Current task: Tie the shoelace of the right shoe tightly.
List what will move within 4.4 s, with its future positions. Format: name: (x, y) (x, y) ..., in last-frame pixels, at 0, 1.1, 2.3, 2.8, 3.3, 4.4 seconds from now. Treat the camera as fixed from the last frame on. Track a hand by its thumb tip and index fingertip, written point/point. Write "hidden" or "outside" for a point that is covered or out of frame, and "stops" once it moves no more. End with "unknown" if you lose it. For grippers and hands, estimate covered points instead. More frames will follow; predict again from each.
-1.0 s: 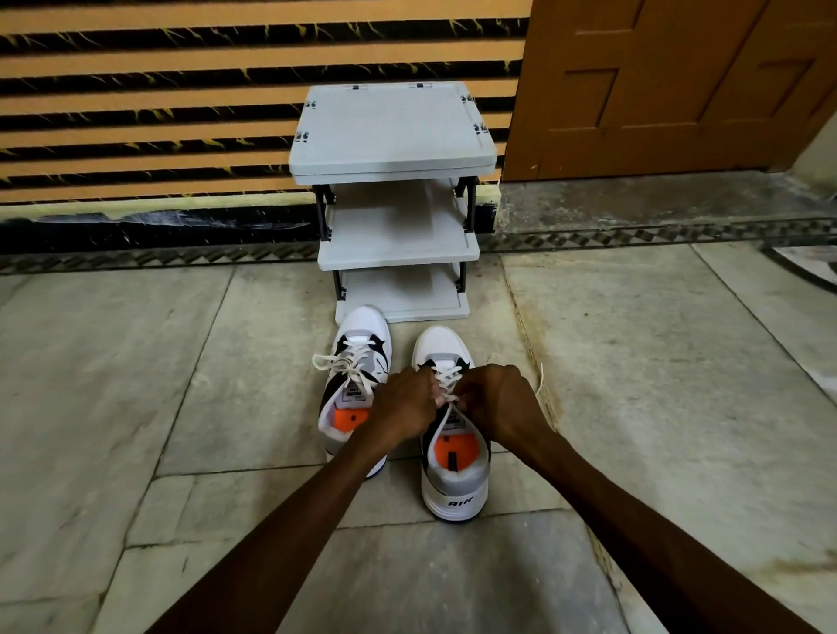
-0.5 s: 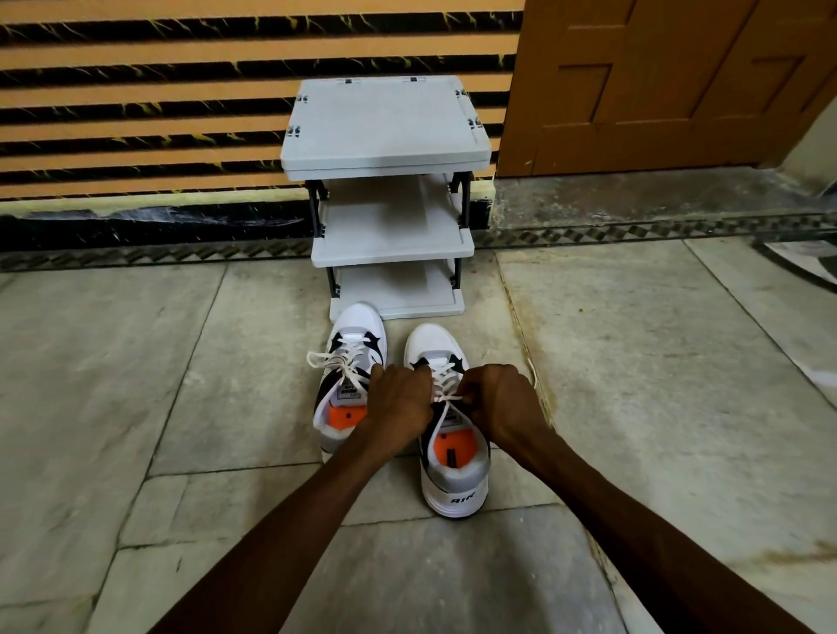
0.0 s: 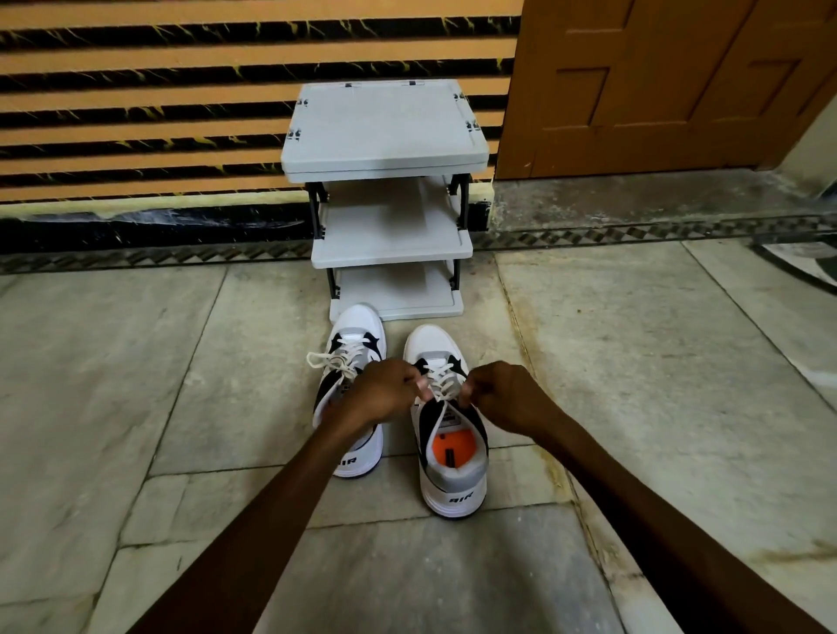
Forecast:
left hand: (424, 377)/(431, 398) (449, 363)/(452, 353) (443, 380)/(462, 350) (452, 386)/(464, 353) (439, 388)/(446, 354) (427, 378)/(442, 377)
right hand: (466, 389)/(467, 404) (469, 343)/(460, 352) (458, 377)/(453, 361) (446, 368)/(445, 360) (441, 383)/(449, 347) (452, 396)/(443, 389)

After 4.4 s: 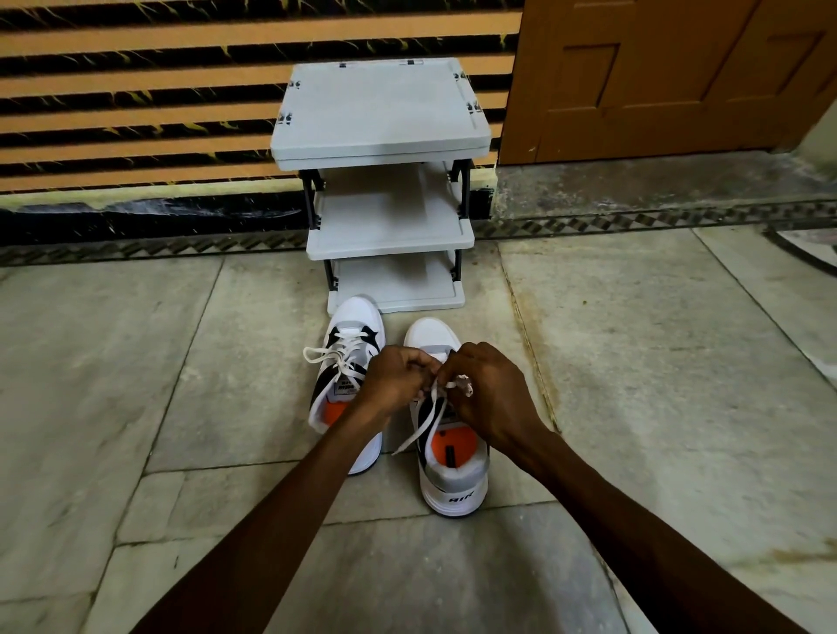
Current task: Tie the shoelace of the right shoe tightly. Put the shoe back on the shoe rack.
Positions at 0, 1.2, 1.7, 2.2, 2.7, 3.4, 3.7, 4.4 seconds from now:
white and black sneaker: (445, 416) (448, 417) (447, 417) (446, 416) (446, 417) (441, 415) (435, 404) (410, 384)
left hand: (427, 374)/(442, 373) (429, 336)/(426, 350) (433, 335)/(431, 367) (435, 357)/(436, 353) (442, 357)/(447, 346) (439, 358)/(426, 362) (395, 375)/(380, 379) (354, 443)/(365, 410)
right hand: (452, 394)/(443, 387) (459, 385)/(461, 379) (456, 358)/(462, 377) (454, 368)/(463, 392) (459, 373)/(465, 396) (424, 480)/(442, 446) (442, 477)/(433, 442) (406, 448)/(411, 417)

